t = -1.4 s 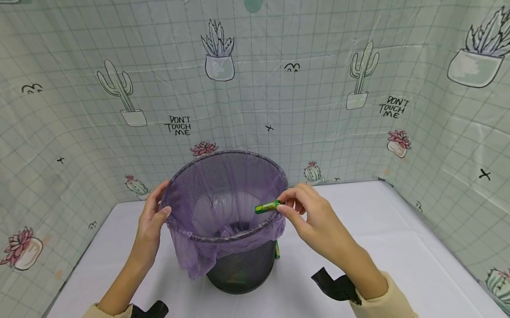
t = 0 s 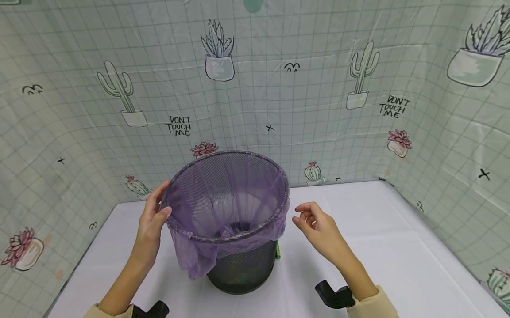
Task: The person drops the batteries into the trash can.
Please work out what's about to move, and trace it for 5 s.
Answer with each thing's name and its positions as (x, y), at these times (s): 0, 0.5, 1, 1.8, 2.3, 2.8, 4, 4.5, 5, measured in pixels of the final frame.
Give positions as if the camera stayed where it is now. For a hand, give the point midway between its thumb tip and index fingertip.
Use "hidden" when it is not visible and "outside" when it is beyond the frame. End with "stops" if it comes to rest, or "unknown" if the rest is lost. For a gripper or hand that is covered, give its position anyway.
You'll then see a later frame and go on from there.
green and yellow battery: (278, 251) (278, 251) (278, 251) (278, 251) (279, 250) (280, 249) (284, 254) (288, 257) (299, 223)
right hand: (295, 215) (290, 231) (285, 243) (280, 253) (279, 251) (283, 251) (291, 259) (296, 255) (306, 218)

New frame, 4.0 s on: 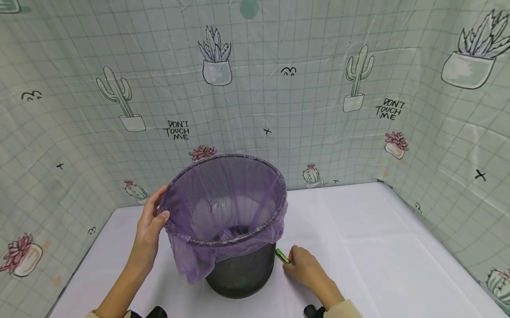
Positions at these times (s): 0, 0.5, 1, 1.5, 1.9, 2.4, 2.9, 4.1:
green and yellow battery: (282, 256) (286, 259) (297, 226) (295, 190) (267, 201) (266, 205) hidden hidden
right hand: (290, 262) (295, 258) (304, 220) (306, 190) (275, 200) (267, 206) (266, 206) (274, 214)

